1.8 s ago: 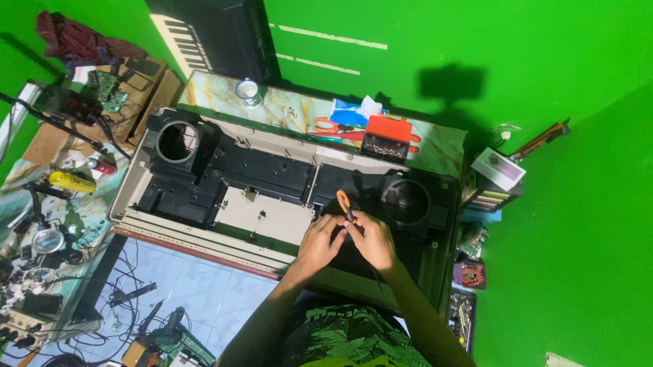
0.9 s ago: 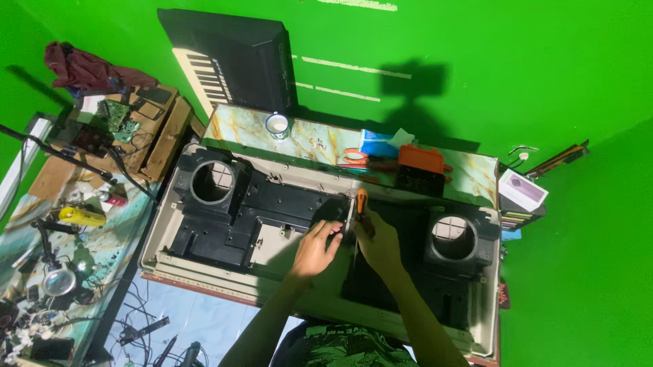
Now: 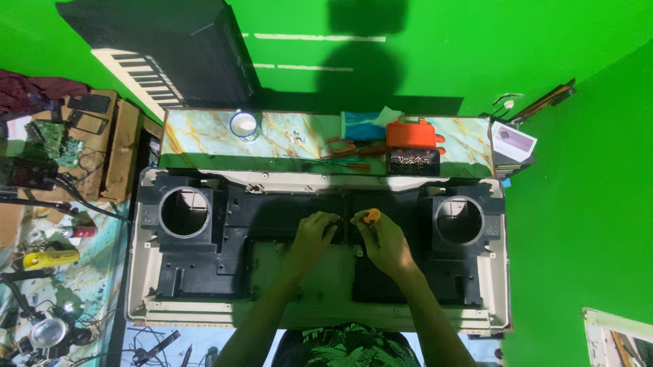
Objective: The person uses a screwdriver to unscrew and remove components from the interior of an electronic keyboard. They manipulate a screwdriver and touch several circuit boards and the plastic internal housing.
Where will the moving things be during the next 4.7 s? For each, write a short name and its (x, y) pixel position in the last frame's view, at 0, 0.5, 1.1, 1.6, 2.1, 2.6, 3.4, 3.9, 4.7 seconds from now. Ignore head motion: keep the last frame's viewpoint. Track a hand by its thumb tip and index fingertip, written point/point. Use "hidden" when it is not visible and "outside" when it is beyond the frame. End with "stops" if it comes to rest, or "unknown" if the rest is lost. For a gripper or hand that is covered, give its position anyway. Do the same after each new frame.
orange-handled screwdriver: (371, 217) (367, 222) (367, 226) (369, 228) (370, 231) (370, 229) (368, 233) (367, 234) (365, 242)
left hand: (335, 226)/(336, 218) (333, 232)/(336, 223) (336, 234)/(340, 226) (343, 238)/(346, 230) (349, 250)/(349, 238) stops
right hand: (360, 226)/(359, 217) (359, 230)/(353, 222) (361, 236)/(355, 227) (364, 237)/(358, 230) (366, 240)/(361, 231) (364, 236)/(361, 229) (363, 241)/(359, 232) (362, 242)/(359, 234) (365, 252)/(356, 241)

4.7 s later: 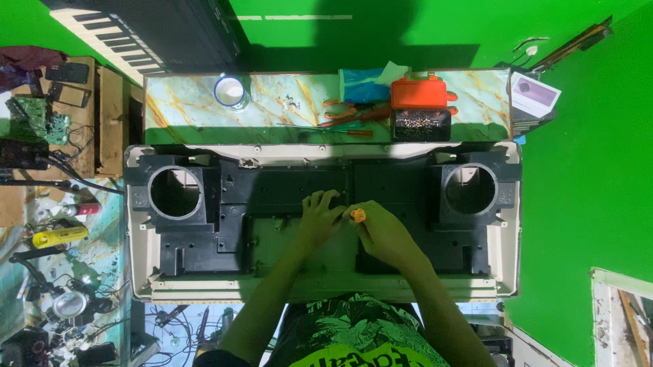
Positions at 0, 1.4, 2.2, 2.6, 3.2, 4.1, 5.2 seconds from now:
orange-handled screwdriver: (357, 215) (354, 232) (348, 216) hidden hidden hidden hidden
right hand: (357, 225)/(348, 214) (352, 244)/(346, 220) (350, 225)/(355, 214) (355, 220)/(373, 227) (345, 225)/(359, 224) (350, 232)/(353, 225) (348, 224)/(350, 217)

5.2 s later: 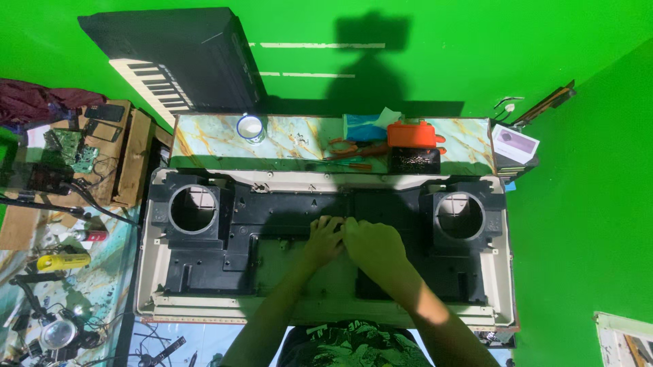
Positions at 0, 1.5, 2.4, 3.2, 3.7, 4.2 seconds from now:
right hand: (353, 239)/(356, 232) (346, 240)/(343, 226) (350, 248)/(351, 233) (352, 244)/(351, 231) (347, 242)/(344, 226) (347, 229)/(356, 225)

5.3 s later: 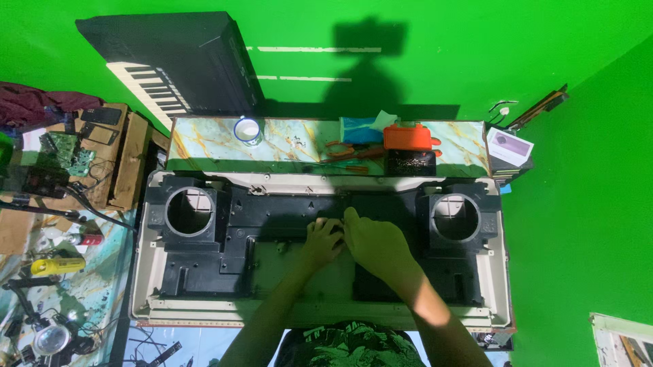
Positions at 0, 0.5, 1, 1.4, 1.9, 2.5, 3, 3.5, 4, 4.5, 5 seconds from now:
right hand: (345, 230)/(354, 224) (340, 236)/(353, 234) (341, 232)/(353, 230) (338, 233)/(347, 229) (341, 234)/(346, 227) (340, 232)/(349, 229) (342, 233)/(345, 224) (341, 237)/(348, 226) (345, 232)/(352, 227) (338, 242)/(348, 233) (349, 238)/(347, 231)

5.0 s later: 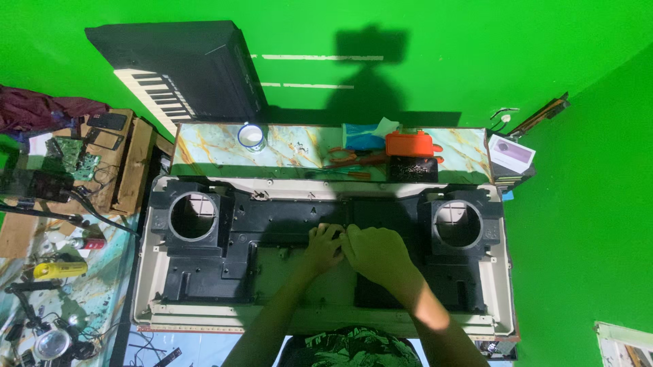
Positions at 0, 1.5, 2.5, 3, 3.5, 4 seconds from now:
right hand: (351, 244)/(349, 236) (343, 237)/(356, 239) (343, 236)/(351, 234) (345, 242)/(348, 233) (338, 238)/(348, 232) (343, 245)/(347, 236)

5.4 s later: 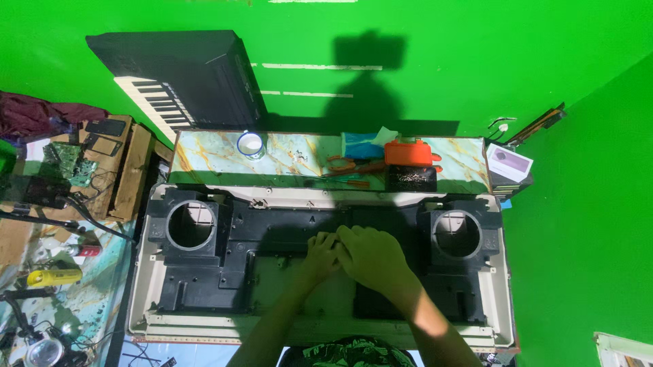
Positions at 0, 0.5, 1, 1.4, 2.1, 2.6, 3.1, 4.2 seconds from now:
right hand: (337, 248)/(345, 241) (338, 240)/(345, 239) (339, 243)/(343, 234) (337, 241)/(347, 240) (338, 249)/(338, 225) (337, 243)/(343, 238) (340, 244)/(347, 239) (337, 249)/(338, 234)

